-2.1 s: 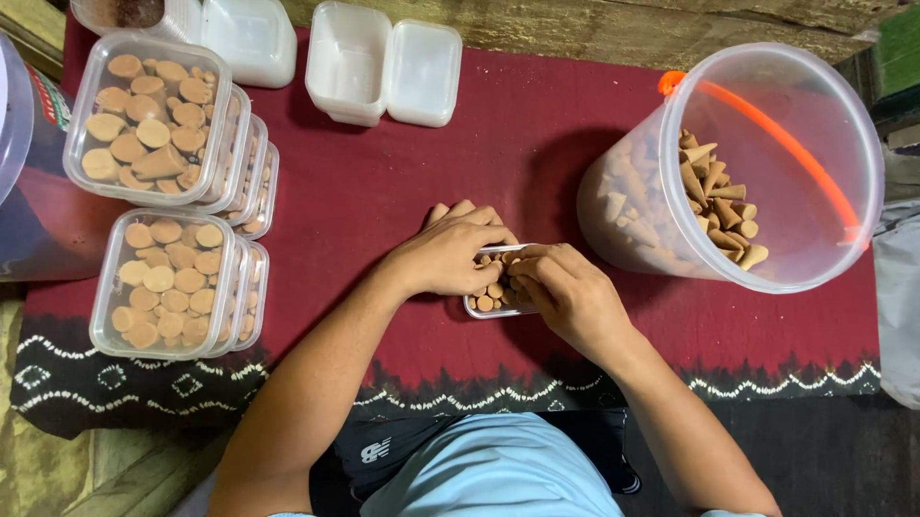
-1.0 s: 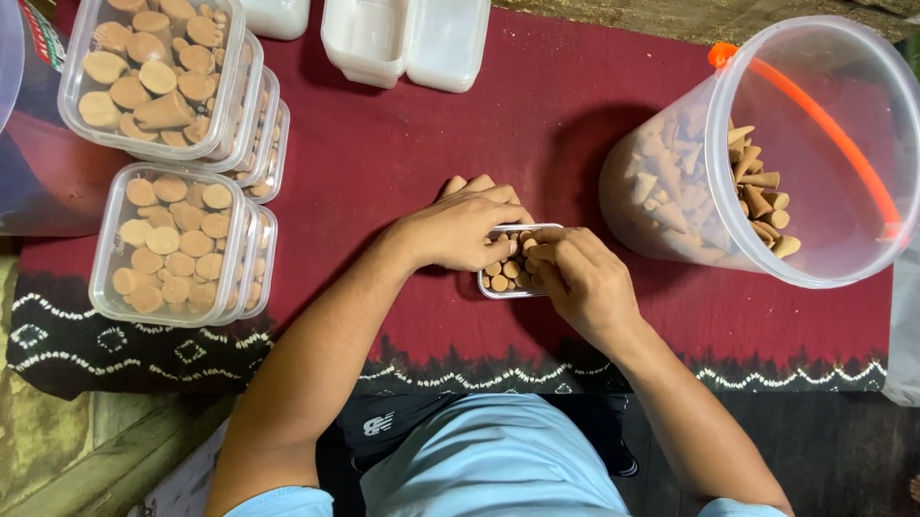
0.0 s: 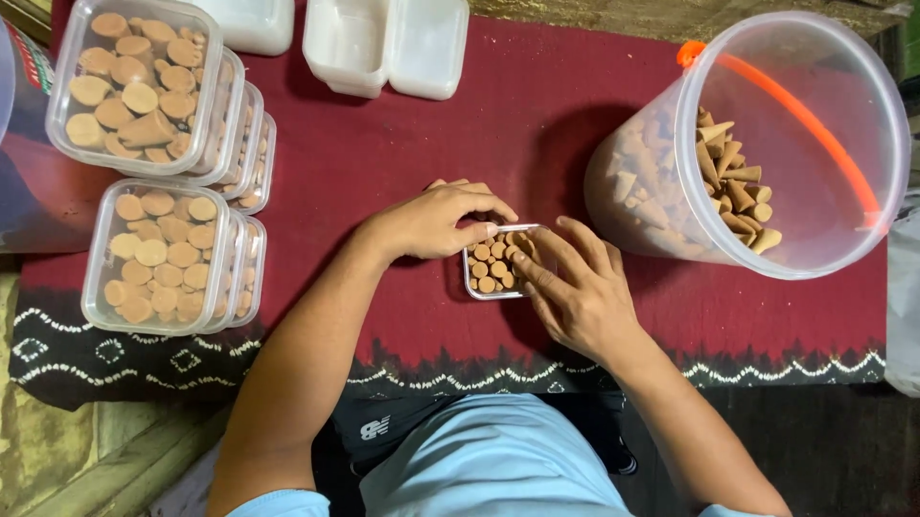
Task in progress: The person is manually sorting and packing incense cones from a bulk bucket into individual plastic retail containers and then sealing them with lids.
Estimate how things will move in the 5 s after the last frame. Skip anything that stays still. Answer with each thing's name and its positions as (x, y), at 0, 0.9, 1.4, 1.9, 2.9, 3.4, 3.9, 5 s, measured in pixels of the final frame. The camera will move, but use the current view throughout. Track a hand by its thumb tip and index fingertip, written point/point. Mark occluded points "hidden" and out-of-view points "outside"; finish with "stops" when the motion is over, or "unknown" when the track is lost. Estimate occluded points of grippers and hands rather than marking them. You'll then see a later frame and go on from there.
small clear plastic container of incense cones: (503, 263) (505, 263) (522, 263) (522, 261) (522, 261) (522, 261) (522, 261) (509, 269)
brown incense cone: hidden hidden hidden hidden hidden (685, 137) (493, 245) hidden
left hand: (496, 228)/(510, 216) (503, 309)/(522, 261) (534, 297)/(546, 234) (790, 134)/(789, 147) (651, 157)/(635, 167) (682, 151)/(691, 137) (482, 251)/(498, 233) (485, 258)/(483, 254)
right hand: (529, 283)/(514, 256) (528, 298)/(553, 226) (612, 313)/(616, 273) outside (908, 148)/outside (897, 160)/(918, 78) unknown

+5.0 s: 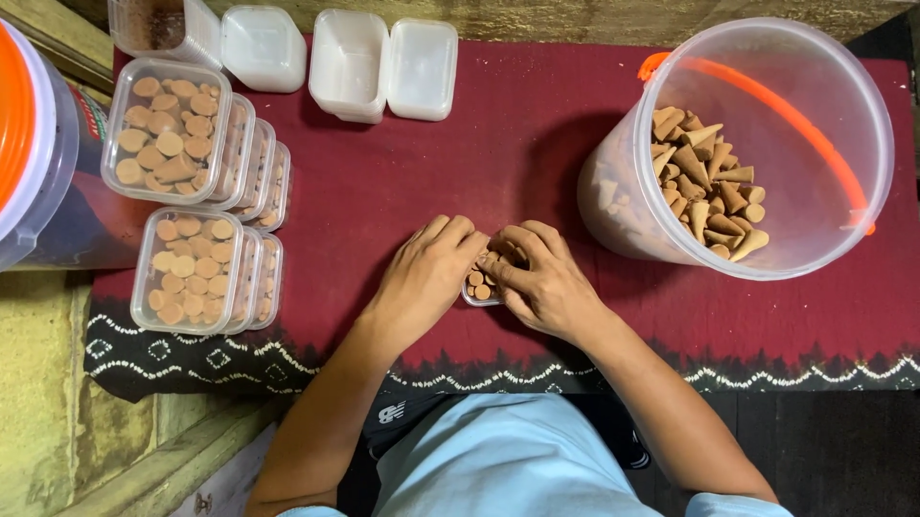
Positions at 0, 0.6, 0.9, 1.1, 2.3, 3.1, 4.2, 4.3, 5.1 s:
clear rectangular plastic lid: (423, 66) (423, 66) (423, 66) (423, 66) (423, 66) (415, 73) (505, 193) (513, 200) (503, 211)
left hand: (471, 263)/(469, 260) (471, 253)/(472, 248) (470, 254)/(469, 244) (470, 264)/(478, 230) (422, 203)/(431, 211) (357, 120)/(372, 124) (481, 201)/(485, 183) (492, 206)/(489, 204) (468, 179)/(490, 169)
right hand: (500, 283)/(487, 267) (501, 280)/(482, 264) (519, 275)/(500, 259) (537, 279)/(527, 247) (523, 241)/(509, 207) (439, 100)/(446, 101) (544, 202)/(533, 172) (543, 206)/(530, 175) (547, 204)/(543, 167)

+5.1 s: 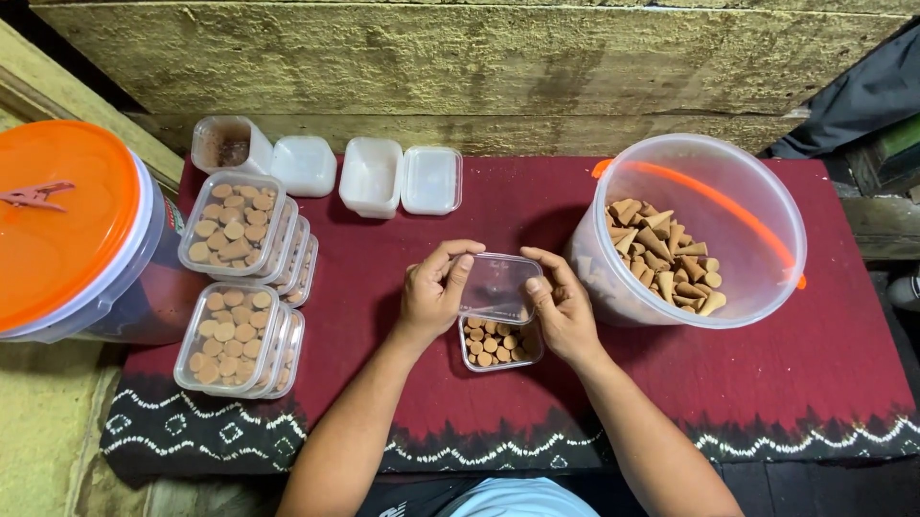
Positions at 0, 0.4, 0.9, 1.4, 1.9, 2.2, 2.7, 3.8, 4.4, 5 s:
small clear plastic container of incense cones: (500, 339) (500, 339) (500, 339) (500, 342) (499, 343) (501, 343) (499, 344) (505, 341) (497, 281) (495, 274)
clear rectangular plastic lid: (497, 286) (487, 276) (511, 334) (506, 343) (504, 344) (505, 343) (502, 341) (503, 341) (497, 302) (492, 289)
left hand: (467, 258)/(485, 250) (445, 252)/(467, 243) (481, 320)/(494, 299) (467, 321)/(480, 308) (468, 323)/(480, 318) (473, 330)/(492, 301) (503, 384)/(497, 307) (490, 377)/(477, 299) (494, 310)/(483, 252) (479, 280)/(485, 256)
right hand: (535, 280)/(530, 250) (528, 286)/(522, 273) (542, 318)/(536, 284) (533, 324)/(525, 297) (530, 326)/(523, 301) (536, 327)/(523, 293) (502, 378)/(506, 306) (528, 359)/(534, 299) (497, 303)/(513, 245) (508, 278)/(508, 242)

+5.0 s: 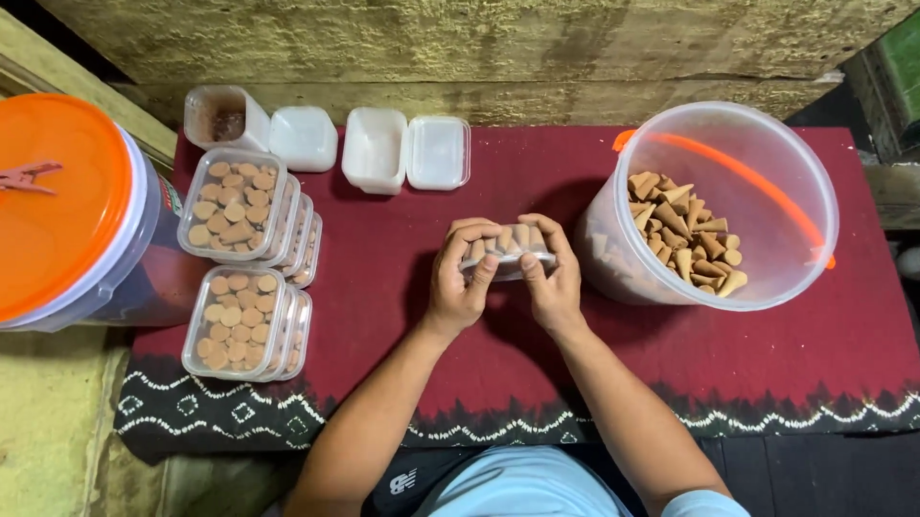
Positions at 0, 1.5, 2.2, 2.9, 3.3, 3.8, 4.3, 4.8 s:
small clear plastic container of incense cones: (507, 247) (512, 266) (508, 264) (501, 262) (504, 247) (505, 241) (505, 242) (508, 255)
left hand: (494, 255)/(499, 230) (511, 258)/(511, 228) (478, 244)/(496, 225) (490, 249)/(486, 246) (469, 236)/(476, 207) (507, 248)/(490, 220) (467, 232)/(482, 223) (507, 246)/(496, 216)
right hand: (523, 252)/(522, 214) (513, 253)/(530, 213) (537, 238)/(532, 213) (526, 244)/(519, 208) (523, 234)/(525, 209) (509, 243)/(524, 209) (541, 228)/(526, 203) (520, 235)/(517, 219)

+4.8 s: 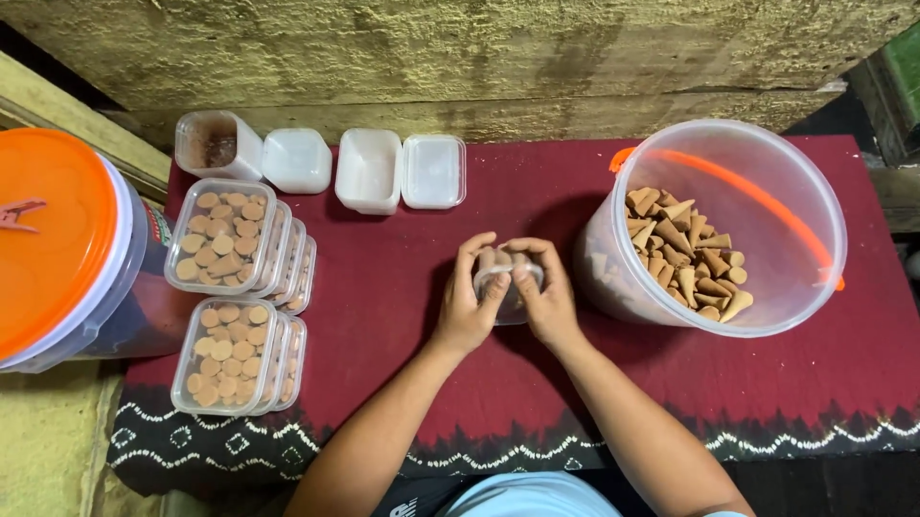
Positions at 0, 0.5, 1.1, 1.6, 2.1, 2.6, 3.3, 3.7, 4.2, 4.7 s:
small clear plastic container of incense cones: (506, 281) (503, 293) (497, 297) (506, 263) (513, 266) (512, 264) (508, 260) (507, 268) (507, 275) (502, 266)
clear rectangular plastic lid: (506, 293) (503, 299) (497, 302) (506, 262) (513, 265) (512, 269) (508, 259) (506, 275) (506, 281) (502, 265)
left hand: (505, 273)/(493, 241) (498, 267)/(500, 253) (467, 270)/(480, 247) (494, 269)/(471, 230) (486, 286)/(483, 223) (486, 289)/(482, 220) (492, 276)/(473, 218) (498, 276)/(483, 231) (490, 270)/(489, 244) (495, 278)/(483, 226)
right hand: (518, 261)/(515, 243) (515, 269)/(514, 247) (529, 264)/(523, 239) (518, 258)/(529, 224) (521, 265)/(530, 223) (519, 274)/(530, 222) (512, 265)/(531, 215) (510, 266)/(521, 222) (509, 267)/(515, 240) (512, 277)/(518, 221)

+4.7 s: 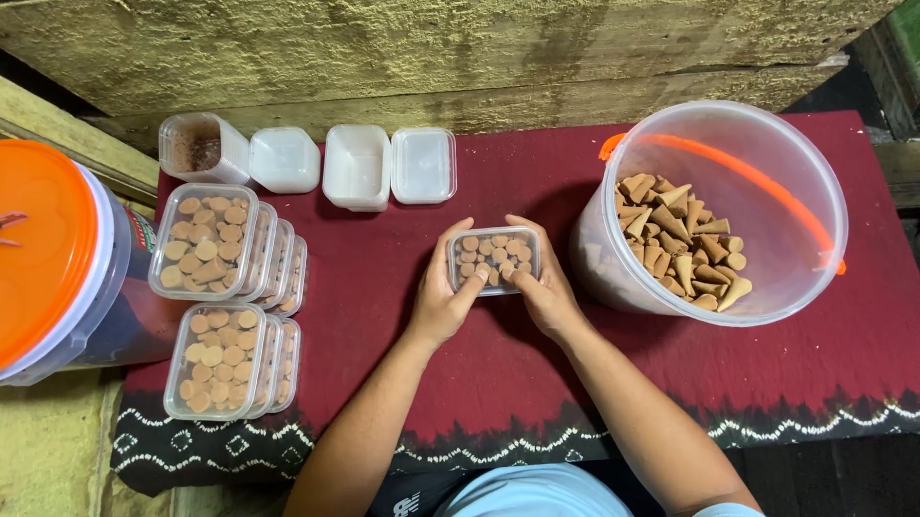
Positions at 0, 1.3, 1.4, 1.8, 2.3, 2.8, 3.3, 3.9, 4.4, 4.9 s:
small clear plastic container of incense cones: (493, 261) (499, 277) (498, 275) (501, 272) (500, 261) (511, 281) (504, 308) (495, 306) (497, 309) (502, 311)
clear rectangular plastic lid: (493, 260) (499, 275) (498, 273) (500, 271) (500, 259) (510, 274) (504, 294) (495, 305) (497, 307) (502, 310)
left hand: (486, 274)/(472, 222) (488, 288)/(482, 236) (489, 289)/(482, 236) (490, 287)/(473, 227) (498, 301)/(456, 218) (500, 306)/(469, 232) (486, 332)/(465, 272) (473, 346)/(457, 273) (471, 347)/(464, 277) (478, 351)/(470, 287)
right hand: (503, 272)/(508, 214) (511, 265)/(512, 232) (511, 264)/(511, 231) (511, 257)/(512, 226) (517, 254)/(514, 215) (533, 305)/(548, 236) (533, 309)/(529, 278) (523, 331)/(527, 264) (530, 334)/(534, 262) (530, 328)/(532, 268)

